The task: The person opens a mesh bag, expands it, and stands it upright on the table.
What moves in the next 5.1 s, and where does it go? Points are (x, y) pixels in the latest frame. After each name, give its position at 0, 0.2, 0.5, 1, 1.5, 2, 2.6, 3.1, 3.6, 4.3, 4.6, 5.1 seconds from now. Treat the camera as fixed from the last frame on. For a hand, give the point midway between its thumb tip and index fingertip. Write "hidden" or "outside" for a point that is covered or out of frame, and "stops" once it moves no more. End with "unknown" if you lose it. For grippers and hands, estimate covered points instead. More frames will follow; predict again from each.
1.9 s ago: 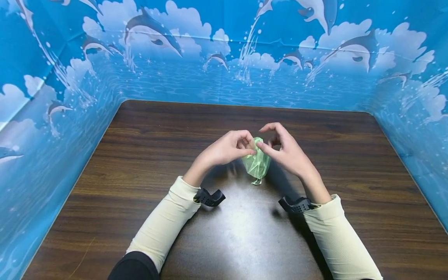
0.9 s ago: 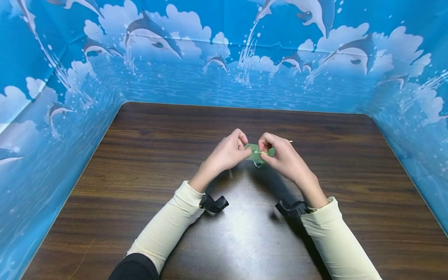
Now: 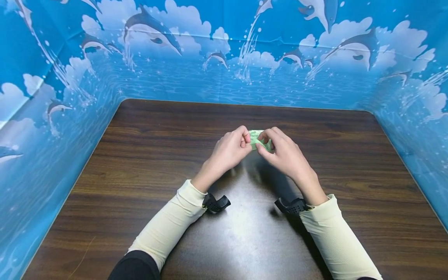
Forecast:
green mesh drawstring bag: (257, 139) (257, 142) (257, 144) (258, 138) (254, 149) (252, 153) (256, 150) (256, 146) (251, 151) (254, 166) (256, 133) (254, 135)
left hand: (243, 144) (243, 145) (244, 147) (246, 148) (250, 149) (248, 141) (247, 138) (243, 137) (245, 137) (245, 143) (238, 133) (234, 135)
right hand: (254, 144) (258, 144) (257, 142) (263, 142) (257, 141) (257, 142) (255, 140) (259, 142) (255, 148) (251, 155) (250, 145) (256, 135)

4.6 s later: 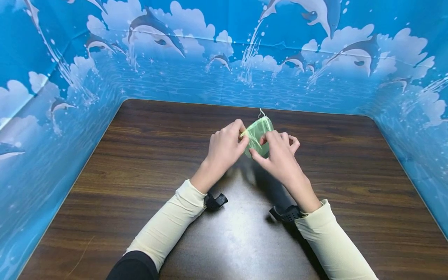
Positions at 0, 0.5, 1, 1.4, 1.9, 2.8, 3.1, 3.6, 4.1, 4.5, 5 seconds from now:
green mesh drawstring bag: (258, 135) (256, 137) (253, 132) (257, 133) (260, 134) (272, 130) (262, 125) (250, 124) (256, 129) (266, 131) (253, 132)
right hand: (252, 147) (258, 137) (255, 138) (258, 135) (269, 133) (257, 143) (263, 139) (267, 137) (270, 145) (264, 148) (264, 147)

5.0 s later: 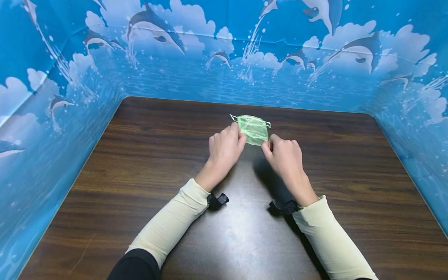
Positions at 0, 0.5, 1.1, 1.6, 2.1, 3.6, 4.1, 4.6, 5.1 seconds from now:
green mesh drawstring bag: (253, 130) (257, 129) (261, 119) (262, 123) (266, 120) (254, 131) (260, 130) (260, 128) (261, 124)
left hand: (233, 135) (246, 138) (235, 131) (243, 124) (245, 128) (240, 133) (245, 134) (244, 128) (239, 126)
right hand: (264, 145) (262, 138) (269, 138) (265, 140) (265, 139) (258, 139) (264, 132) (272, 128) (269, 130)

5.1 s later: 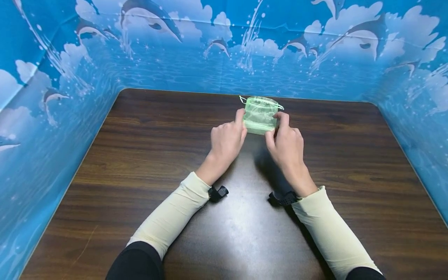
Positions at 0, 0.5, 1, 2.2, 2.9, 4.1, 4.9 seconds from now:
green mesh drawstring bag: (260, 115) (250, 112) (251, 112) (265, 106) (266, 115) (251, 128) (259, 121)
left hand: (238, 117) (254, 123) (251, 121) (240, 111) (233, 123) (243, 140) (238, 130)
right hand: (269, 121) (267, 116) (271, 116) (276, 124) (265, 132) (254, 130) (272, 121)

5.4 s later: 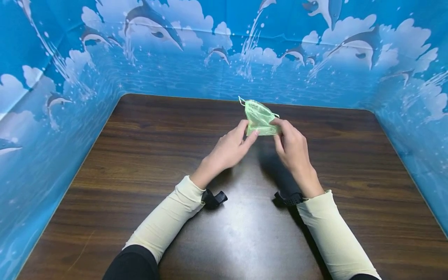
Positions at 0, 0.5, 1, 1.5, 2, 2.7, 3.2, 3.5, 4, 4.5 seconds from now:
green mesh drawstring bag: (260, 118) (251, 119) (264, 108) (265, 121) (274, 132) (257, 120) (255, 122) (257, 124) (254, 134) (250, 135)
left hand: (250, 129) (242, 113) (249, 118) (245, 121) (245, 130) (233, 126) (233, 125) (233, 130) (238, 138) (242, 140)
right hand: (269, 126) (263, 125) (262, 131) (257, 133) (251, 138) (262, 126) (265, 131) (268, 127) (259, 133) (255, 136)

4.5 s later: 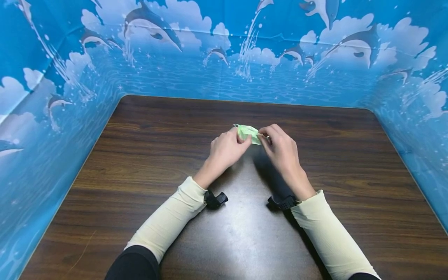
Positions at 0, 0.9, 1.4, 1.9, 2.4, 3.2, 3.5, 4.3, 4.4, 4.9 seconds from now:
green mesh drawstring bag: (249, 135) (250, 126) (256, 125) (252, 120) (252, 117) (254, 131) (255, 132) (254, 126) (254, 126) (265, 138)
left hand: (241, 140) (232, 135) (241, 138) (239, 125) (237, 123) (236, 131) (236, 130) (233, 131) (231, 128) (239, 126)
right hand: (254, 136) (261, 133) (266, 132) (266, 130) (263, 130) (258, 134) (260, 135) (256, 138) (256, 137) (259, 130)

